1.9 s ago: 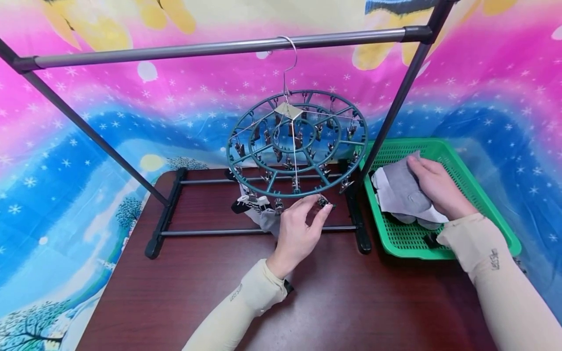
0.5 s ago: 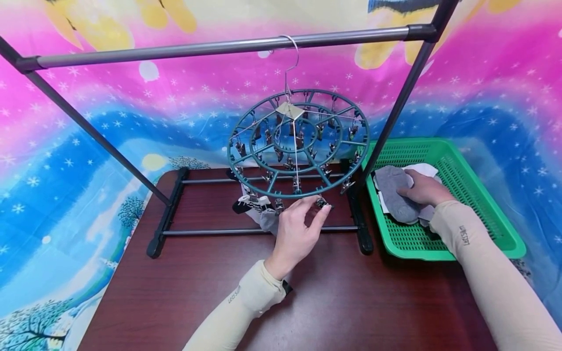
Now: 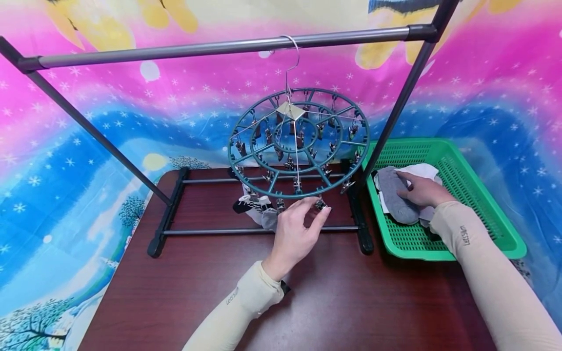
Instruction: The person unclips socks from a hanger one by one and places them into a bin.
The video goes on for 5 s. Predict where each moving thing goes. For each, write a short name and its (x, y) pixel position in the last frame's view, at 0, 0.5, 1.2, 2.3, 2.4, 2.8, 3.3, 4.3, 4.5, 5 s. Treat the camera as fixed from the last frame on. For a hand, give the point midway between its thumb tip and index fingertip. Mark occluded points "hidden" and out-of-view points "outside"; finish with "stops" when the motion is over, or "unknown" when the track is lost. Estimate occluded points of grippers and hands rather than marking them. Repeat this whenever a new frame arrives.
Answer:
gray ankle sock: (279, 228) (279, 228) (279, 228) (279, 228) (279, 228) (279, 228) (327, 234) (365, 235) stops
left hand: (330, 205) (328, 209) (257, 179) (268, 190) (271, 191) (286, 195) (291, 198) (293, 201) (311, 218) (332, 208)
right hand: (401, 182) (401, 183) (401, 183) (394, 184) (384, 192) (339, 218) (331, 231) (371, 224) stops

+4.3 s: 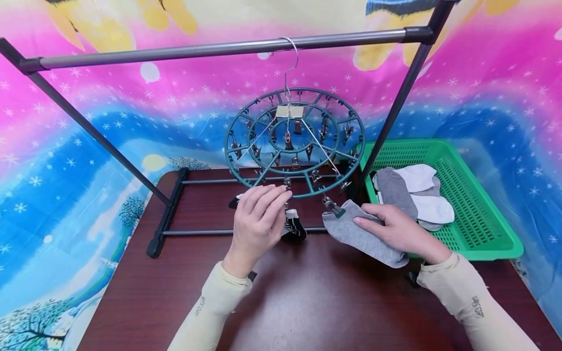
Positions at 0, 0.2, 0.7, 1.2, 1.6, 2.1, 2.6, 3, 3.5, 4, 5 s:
gray ankle sock: (362, 233) (362, 233) (365, 233) (364, 233) (364, 233) (366, 233) (376, 239) (394, 207) (416, 180) (419, 184) (421, 191)
left hand: (292, 201) (309, 218) (331, 208) (341, 204) (341, 201) (342, 202) (334, 198) (333, 198) stops
right hand: (370, 223) (371, 224) (372, 224) (371, 224) (371, 224) (362, 226) (372, 230) (396, 200) (418, 153) (425, 155) (430, 174)

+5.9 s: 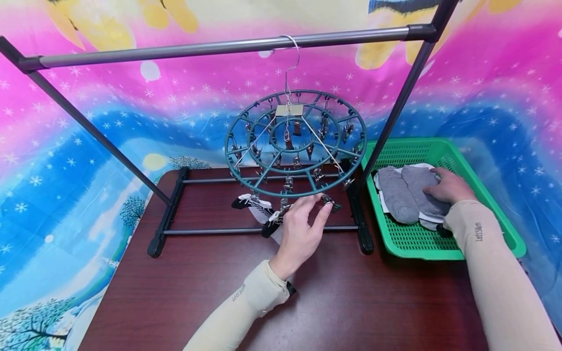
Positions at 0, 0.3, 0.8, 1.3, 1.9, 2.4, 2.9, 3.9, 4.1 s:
left hand: (330, 200) (330, 201) (331, 203) (334, 213) (269, 194) (254, 183) (249, 183) (269, 190) (274, 193)
right hand: (433, 178) (436, 180) (440, 181) (438, 184) (436, 185) (435, 185) (435, 185) (387, 183) (353, 204)

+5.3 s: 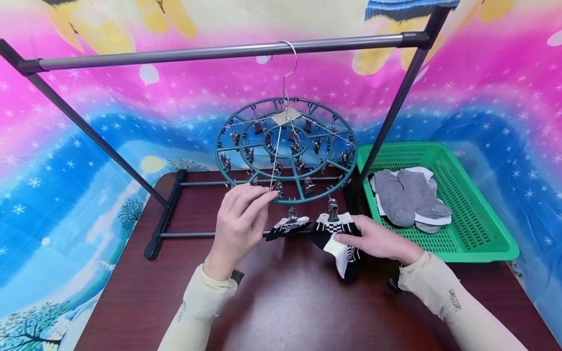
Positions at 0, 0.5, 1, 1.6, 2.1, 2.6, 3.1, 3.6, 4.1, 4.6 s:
black and white patterned sock: (338, 243) (354, 250) (354, 248) (354, 250) (353, 248) (357, 250) (372, 230) (397, 184) (401, 165) (399, 164)
left hand: (274, 198) (290, 214) (324, 213) (335, 206) (336, 210) (331, 206) stops
right hand: (336, 235) (335, 236) (335, 236) (337, 238) (337, 239) (337, 238) (357, 217) (395, 164) (408, 152) (406, 154)

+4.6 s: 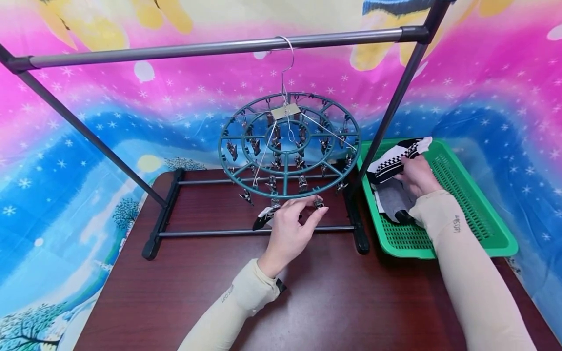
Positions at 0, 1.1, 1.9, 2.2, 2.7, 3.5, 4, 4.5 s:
black and white patterned sock: (397, 161) (391, 172) (392, 173) (393, 173) (393, 175) (393, 175) (398, 174) (398, 174)
black and white patterned sock: (264, 217) (264, 217) (264, 217) (264, 217) (264, 217) (264, 217) (264, 217) (313, 232)
left hand: (327, 204) (328, 204) (329, 205) (325, 207) (270, 192) (255, 182) (266, 189) (281, 196)
right hand: (405, 152) (412, 170) (416, 179) (414, 184) (415, 183) (412, 164) (361, 187) (309, 217)

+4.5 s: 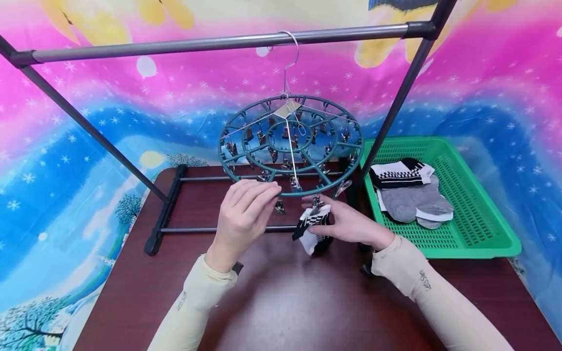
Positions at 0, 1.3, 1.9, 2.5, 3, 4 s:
black and white patterned sock: (313, 230) (346, 234) (347, 234) (347, 235) (351, 224) (414, 192)
left hand: (282, 193) (314, 212) (325, 201) (326, 202) (323, 201) (319, 204)
right hand: (310, 216) (331, 221) (331, 224) (333, 225) (342, 217) (413, 173)

